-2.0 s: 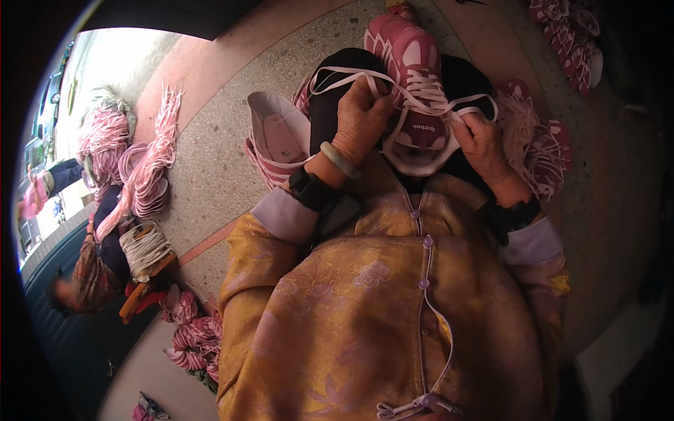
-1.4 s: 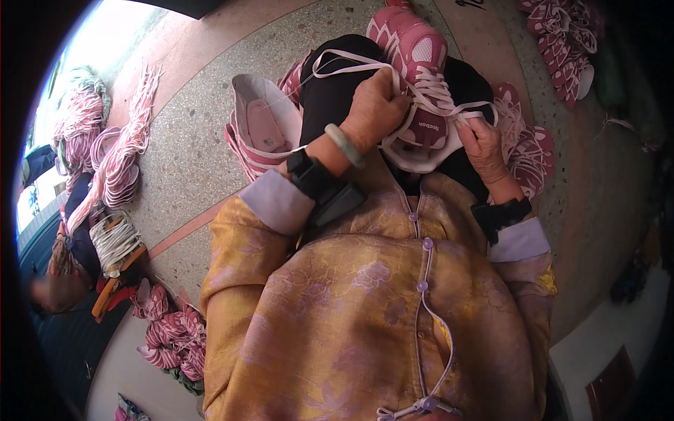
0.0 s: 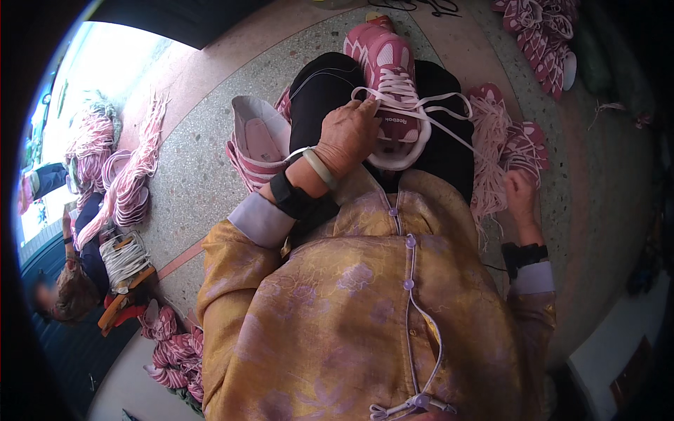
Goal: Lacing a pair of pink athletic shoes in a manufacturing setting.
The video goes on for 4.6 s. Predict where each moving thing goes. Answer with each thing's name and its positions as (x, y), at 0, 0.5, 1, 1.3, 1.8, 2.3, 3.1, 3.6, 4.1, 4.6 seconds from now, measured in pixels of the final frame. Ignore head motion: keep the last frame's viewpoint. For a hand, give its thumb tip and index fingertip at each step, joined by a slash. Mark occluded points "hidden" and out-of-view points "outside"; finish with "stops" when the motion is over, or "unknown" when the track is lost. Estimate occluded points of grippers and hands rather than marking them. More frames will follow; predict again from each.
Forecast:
left hand: (377, 120)/(376, 107) (409, 113)/(411, 105) (407, 116)/(408, 106) (385, 121)/(388, 109) (275, 127)/(273, 118) (354, 88)/(358, 77) (357, 119)/(349, 117) (233, 137)/(237, 133) (237, 71)/(243, 78) (333, 99)/(336, 103)
right hand: (506, 174)/(506, 171) (414, 127)/(419, 104) (417, 117)/(413, 104) (414, 125)/(419, 112) (434, 123)/(435, 124) (435, 129)/(434, 130) (511, 171)/(515, 156) (561, 181)/(560, 170) (552, 101)/(546, 94) (427, 111)/(422, 110)

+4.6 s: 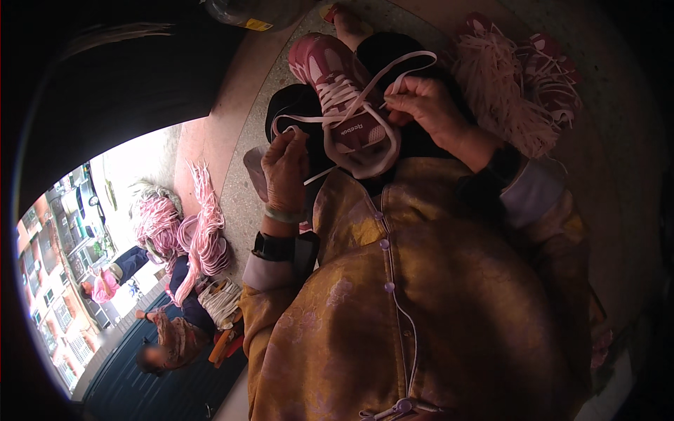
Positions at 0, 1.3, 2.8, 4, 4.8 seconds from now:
pale pink shoelace: (341, 101) (342, 103) (341, 93) (358, 93) (354, 106)
left hand: (298, 136)/(304, 136) (316, 134)/(320, 137) (346, 135)/(337, 123) (363, 119)/(359, 97) (312, 165)/(308, 159)
right hand: (387, 97)/(385, 98) (373, 114)/(383, 108) (350, 128)/(349, 125) (394, 88)/(378, 75) (377, 87)/(366, 66)

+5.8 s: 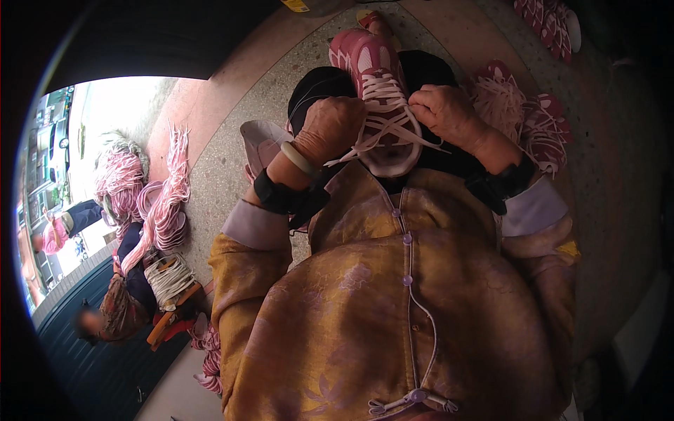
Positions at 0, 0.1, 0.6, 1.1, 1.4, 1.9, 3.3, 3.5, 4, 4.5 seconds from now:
pale pink shoelace: (384, 107) (384, 108) (383, 107) (385, 109) (384, 110) (383, 107) (358, 110) stops
pink shoe upper: (263, 143) (263, 143) (263, 143) (263, 143) (263, 143) (263, 143) (263, 143) (265, 153) (210, 160) (242, 134)
left hand: (362, 117)/(358, 115) (360, 120)/(359, 116) (362, 101)/(360, 98) (340, 118)/(341, 106) (348, 132)/(356, 116) (359, 96)/(355, 103) (246, 146)/(245, 153) (265, 159)/(260, 165) (212, 156)/(210, 151) (232, 117)/(236, 122)
right hand: (412, 108)/(416, 108) (412, 109)/(414, 108) (408, 92)/(412, 92) (445, 117)/(436, 108) (434, 124)/(430, 118) (411, 83)/(409, 91) (450, 91)/(446, 98) (450, 91)/(444, 96) (429, 135)/(428, 115) (417, 117)/(416, 106)

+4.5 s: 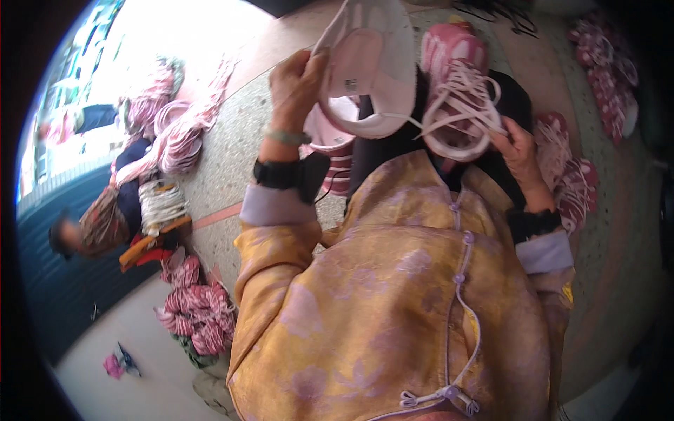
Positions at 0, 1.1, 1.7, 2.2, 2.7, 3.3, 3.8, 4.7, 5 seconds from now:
pink shoe upper: (364, 67) (475, 108) (477, 113) (471, 96) (463, 95) (502, 111) (495, 112) (484, 108) (480, 108)
left hand: (319, 54)/(317, 62) (461, 176)/(490, 161) (420, 172)/(434, 161) (443, 167)/(464, 158) (457, 168)/(482, 156) (464, 164)/(474, 101) (451, 163)/(474, 130) (462, 153)/(472, 129) (457, 155)/(475, 129)
right hand: (492, 132)/(491, 122) (497, 118)/(489, 110) (506, 132)/(507, 123) (479, 136)/(494, 113) (487, 141)/(485, 127) (529, 149)/(534, 144) (545, 170)/(545, 167) (532, 154)/(532, 157) (544, 151)/(542, 153)

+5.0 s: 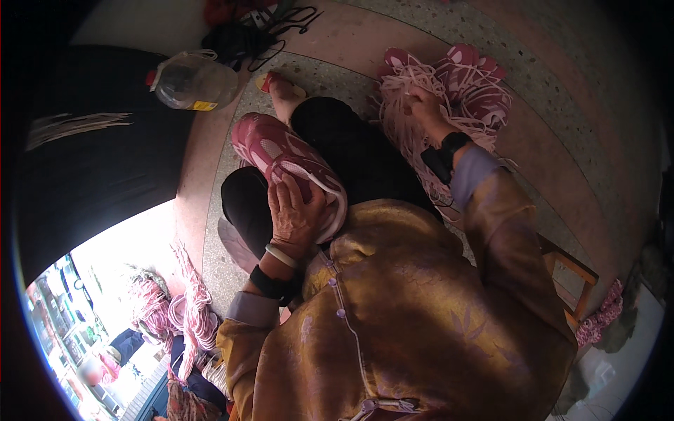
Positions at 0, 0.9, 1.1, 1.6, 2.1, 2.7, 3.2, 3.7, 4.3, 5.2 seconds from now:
pink shoe upper: (295, 171) (265, 207) (265, 207) (269, 192) (280, 182) (290, 176) (297, 173) (301, 173) (306, 172) (309, 171)
pale pink shoelace: (409, 97) (366, 121) (293, 181) (280, 180) (287, 162) (290, 159) (283, 161) (283, 159) (286, 161) (272, 177)
left hand: (328, 205)/(315, 181) (264, 220)/(267, 215) (265, 209)/(262, 204) (289, 188)/(283, 184) (283, 185)/(278, 180) (283, 185)/(277, 177) (286, 181)/(279, 174) (282, 170)/(277, 162) (287, 174)/(279, 167) (196, 248)/(197, 252)
right hand: (405, 98)/(406, 100) (507, 22)/(509, 21) (396, 75)/(389, 64) (281, 183)/(281, 181) (291, 154)/(294, 153) (295, 156)/(299, 153) (289, 165)/(293, 160) (288, 155)/(290, 153) (293, 153)/(293, 150) (329, 136)/(314, 131)

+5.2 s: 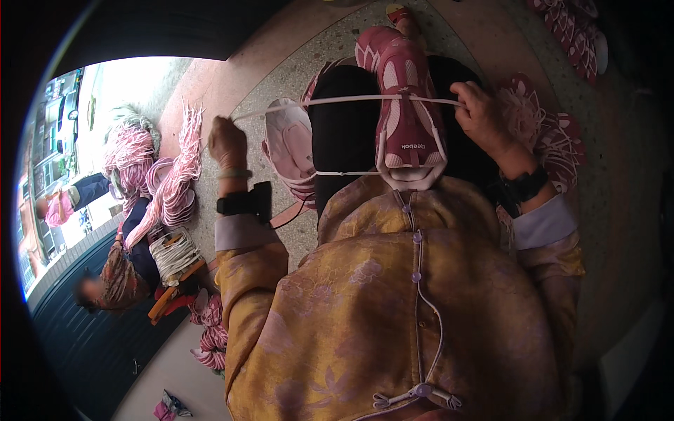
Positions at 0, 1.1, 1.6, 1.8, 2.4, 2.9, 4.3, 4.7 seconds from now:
pale pink shoelace: (379, 97) (402, 97) (404, 93) (438, 93) (406, 96) (407, 94) (403, 90) (398, 95)
left hand: (235, 115)/(233, 121) (182, 112)/(184, 113) (150, 134)/(149, 132) (153, 146)/(154, 142) (220, 141)/(222, 156) (409, 113)/(401, 112) (404, 113)/(403, 101) (353, 98)/(363, 98)
right hand: (459, 105)/(452, 91) (651, 184)/(653, 174) unknown

